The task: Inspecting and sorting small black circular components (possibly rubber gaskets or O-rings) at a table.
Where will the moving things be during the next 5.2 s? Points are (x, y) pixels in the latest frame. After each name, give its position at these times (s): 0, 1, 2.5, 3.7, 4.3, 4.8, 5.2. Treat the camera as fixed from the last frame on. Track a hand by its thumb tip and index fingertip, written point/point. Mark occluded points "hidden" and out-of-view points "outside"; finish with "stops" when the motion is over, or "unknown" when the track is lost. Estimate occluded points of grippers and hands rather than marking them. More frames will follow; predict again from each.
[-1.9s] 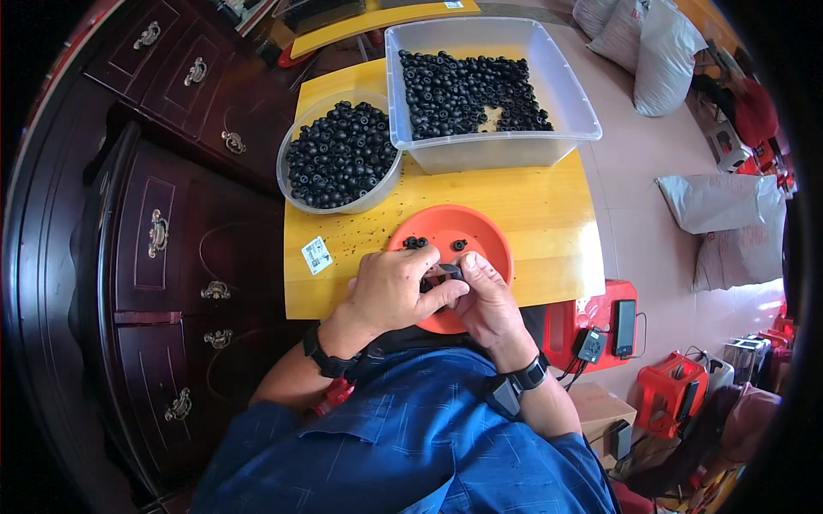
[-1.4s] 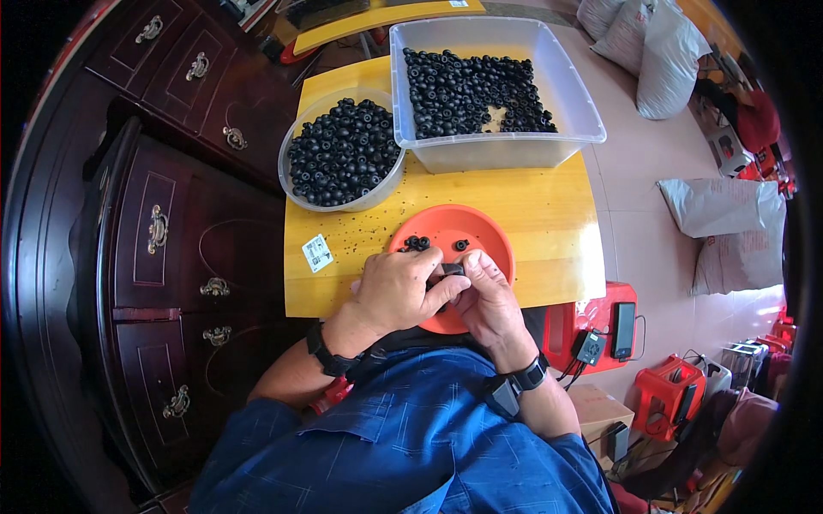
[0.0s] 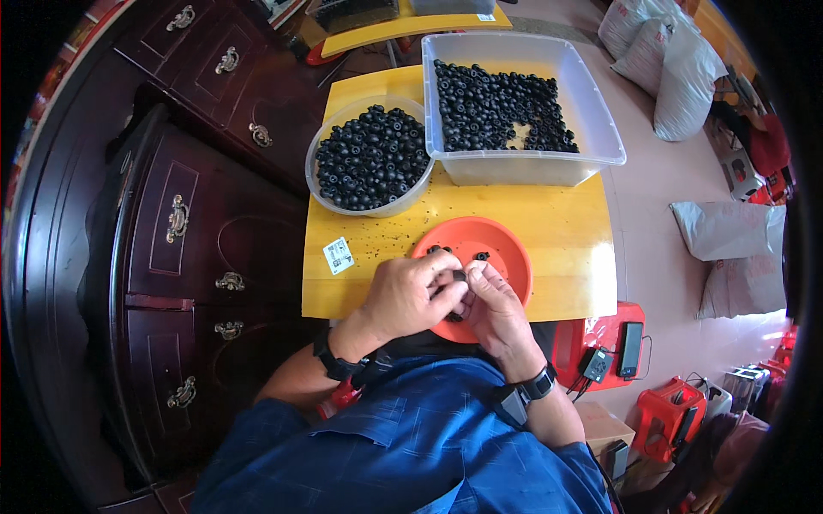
handful of black rubber rings: hidden hidden hidden hidden hidden (455, 298) (486, 279)
left hand: (462, 284)/(457, 272) (391, 252)/(388, 245) (396, 267)/(392, 260) (417, 272)/(408, 260) stops
right hand: (479, 268)/(472, 270) (454, 508)/(441, 506) (416, 499)/(388, 506) (463, 280)/(462, 245) (445, 338)/(450, 303) (455, 310)/(468, 305) (467, 274)/(480, 273)

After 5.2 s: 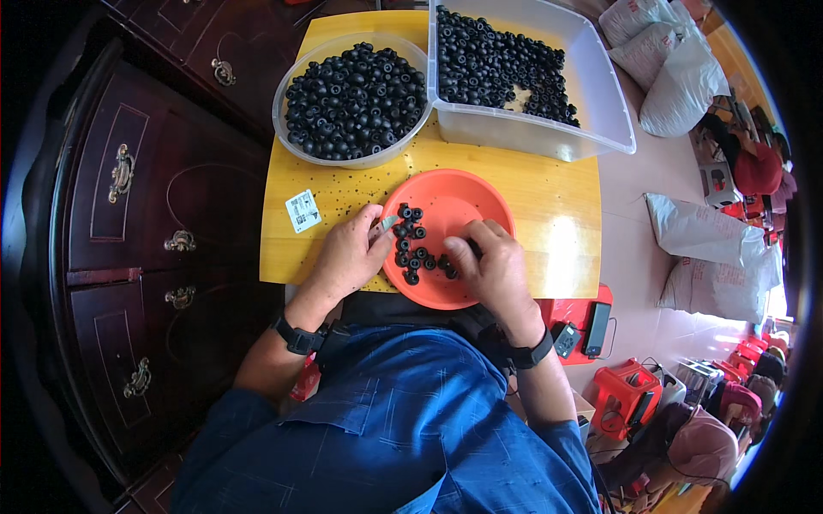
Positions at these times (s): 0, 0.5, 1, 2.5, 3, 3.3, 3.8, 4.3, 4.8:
small metal trimming blade: (387, 222) (387, 221) (458, 270) (449, 248) (453, 251) (455, 254) (454, 247) (453, 248) (453, 255)
handful of black rubber rings: (472, 248) (485, 252) (466, 255) (490, 278) (479, 285) stops
black rubber ring: hidden hidden hidden (476, 241) (462, 257) (462, 260) (463, 252) stops
left hand: (392, 235)/(385, 220) (392, 234)/(387, 212) (454, 278)/(458, 263) (459, 257)/(455, 240) (467, 278)/(433, 250) (473, 280)/(434, 254) (474, 271)/(435, 249) (472, 271)/(434, 251) (468, 272)/(435, 257)
right hand: (452, 241)/(465, 240) (506, 225)/(477, 214) (484, 232)/(458, 225) (493, 235)/(471, 228) (479, 244)/(462, 243) (476, 244)/(459, 244) (481, 238)/(465, 241) stops

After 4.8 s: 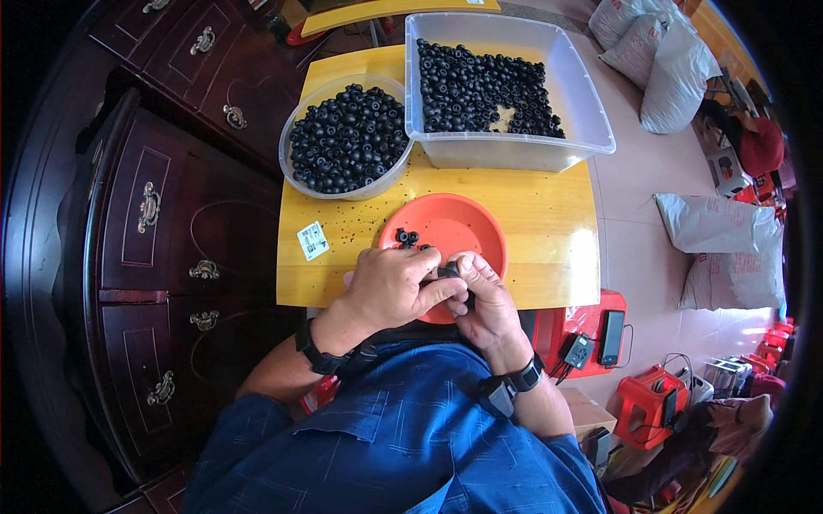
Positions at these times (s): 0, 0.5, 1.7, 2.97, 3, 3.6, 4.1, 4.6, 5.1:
small metal trimming blade: (444, 271) hidden hidden (434, 264) (433, 264) (433, 269) (429, 274) (404, 222) hidden
handful of black rubber rings: (469, 301) (463, 295) (452, 295) (465, 306) (465, 305) hidden hidden (464, 289) (454, 286)
left hand: (459, 286)/(428, 274) (443, 270)/(441, 256) (433, 270)/(434, 261) (454, 289)/(426, 264) (454, 290)/(426, 265) (452, 285)/(420, 271) (448, 284)/(442, 259) (409, 234)/(404, 214) (450, 296)/(452, 268)
right hand: (465, 257)/(457, 263) (462, 253)/(449, 258) (443, 255)/(426, 245) (462, 258)/(452, 268) (462, 259)/(452, 269) (457, 260)/(452, 267) (465, 263)/(457, 267) (473, 253)/(452, 254) (473, 247)/(443, 244)

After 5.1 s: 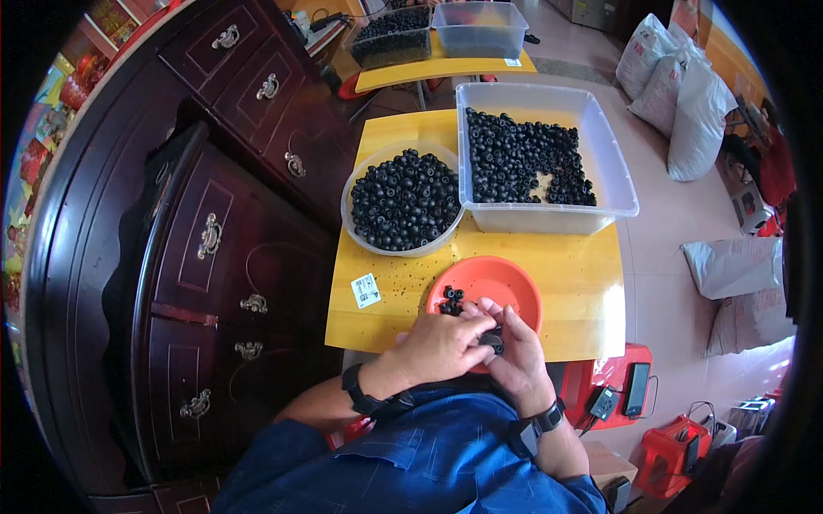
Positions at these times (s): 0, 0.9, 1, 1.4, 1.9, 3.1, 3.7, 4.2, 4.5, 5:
small metal trimming blade: hidden hidden hidden hidden (484, 323) (486, 320) (485, 323) (408, 231) hidden hidden
handful of black rubber rings: (492, 341) (502, 345) (505, 346) (505, 347) (509, 348) (505, 350) (503, 350) (502, 337) (500, 336) (502, 350)
left hand: (488, 349)/(493, 324) (494, 326)/(501, 304) (496, 328)/(504, 307) (498, 329)/(511, 309) (498, 338)/(478, 323) (501, 335)/(473, 323) (495, 335)/(477, 325) (414, 238)/(403, 227) (426, 261)/(419, 238) (496, 343)/(500, 324)
right hand: (512, 305)/(485, 302) (505, 318)/(490, 310) (509, 316)/(493, 312) (510, 315)/(496, 315) (518, 315)/(503, 314) (509, 316)/(496, 317) (504, 315)/(494, 318) (511, 310)/(495, 305) (515, 305)/(493, 300) (512, 309)/(487, 302)

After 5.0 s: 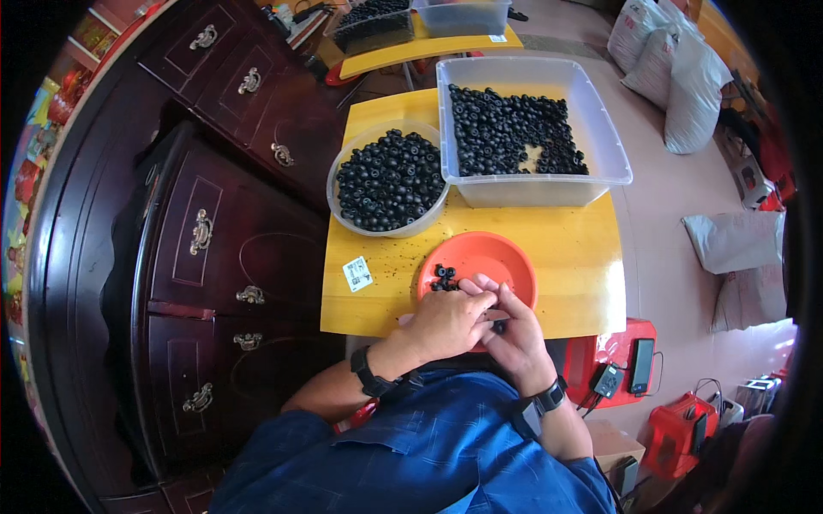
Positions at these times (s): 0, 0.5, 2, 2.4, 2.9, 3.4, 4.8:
small metal trimming blade: hidden hidden (470, 304) (470, 315) (469, 331) (469, 299) hidden
left hand: (491, 320)/(494, 300) (479, 298)/(485, 283) (489, 318)/(460, 305) (486, 309)/(481, 290) (482, 307)/(490, 292) (469, 296)/(471, 282) (475, 299)/(475, 286)
right hand: (506, 284)/(479, 277) (500, 292)/(484, 286) (495, 298)/(488, 296) (501, 295)/(493, 292) (503, 298)/(497, 292) (492, 290)/(483, 291) (490, 294)/(480, 290)

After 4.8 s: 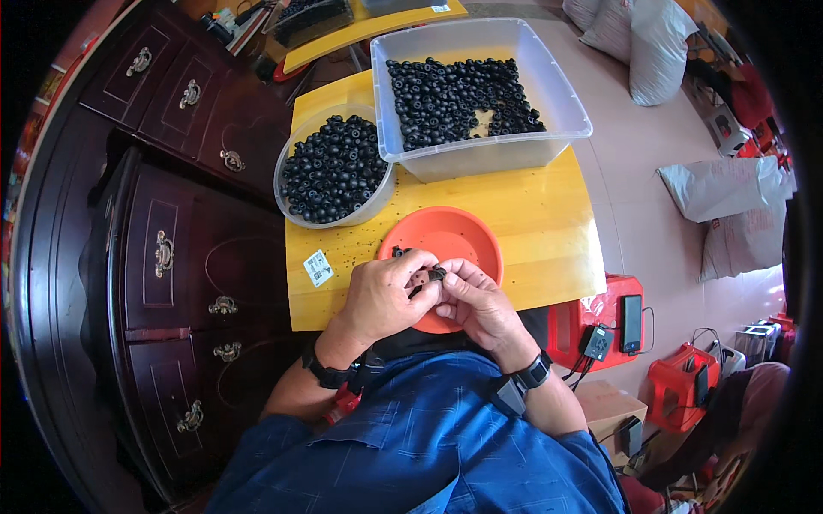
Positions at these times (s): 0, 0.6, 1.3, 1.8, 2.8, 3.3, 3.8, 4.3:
small metal trimming blade: hidden hidden (433, 269) (437, 269) (438, 275) (376, 235) (317, 199) (372, 264)
left hand: (436, 279)/(434, 265) (442, 286)/(446, 266) (450, 292)/(426, 270) (455, 288)/(425, 272) (454, 287)/(423, 281) (445, 280)/(445, 264) (326, 203)/(316, 195) (382, 273)/(373, 259)
right hand: (453, 272)/(441, 269) (457, 268)/(445, 264) (461, 269)/(448, 268) (459, 266)/(450, 269) (461, 267)/(455, 269) (455, 267)/(450, 268) (470, 276)/(467, 269) (444, 283)/(443, 251)

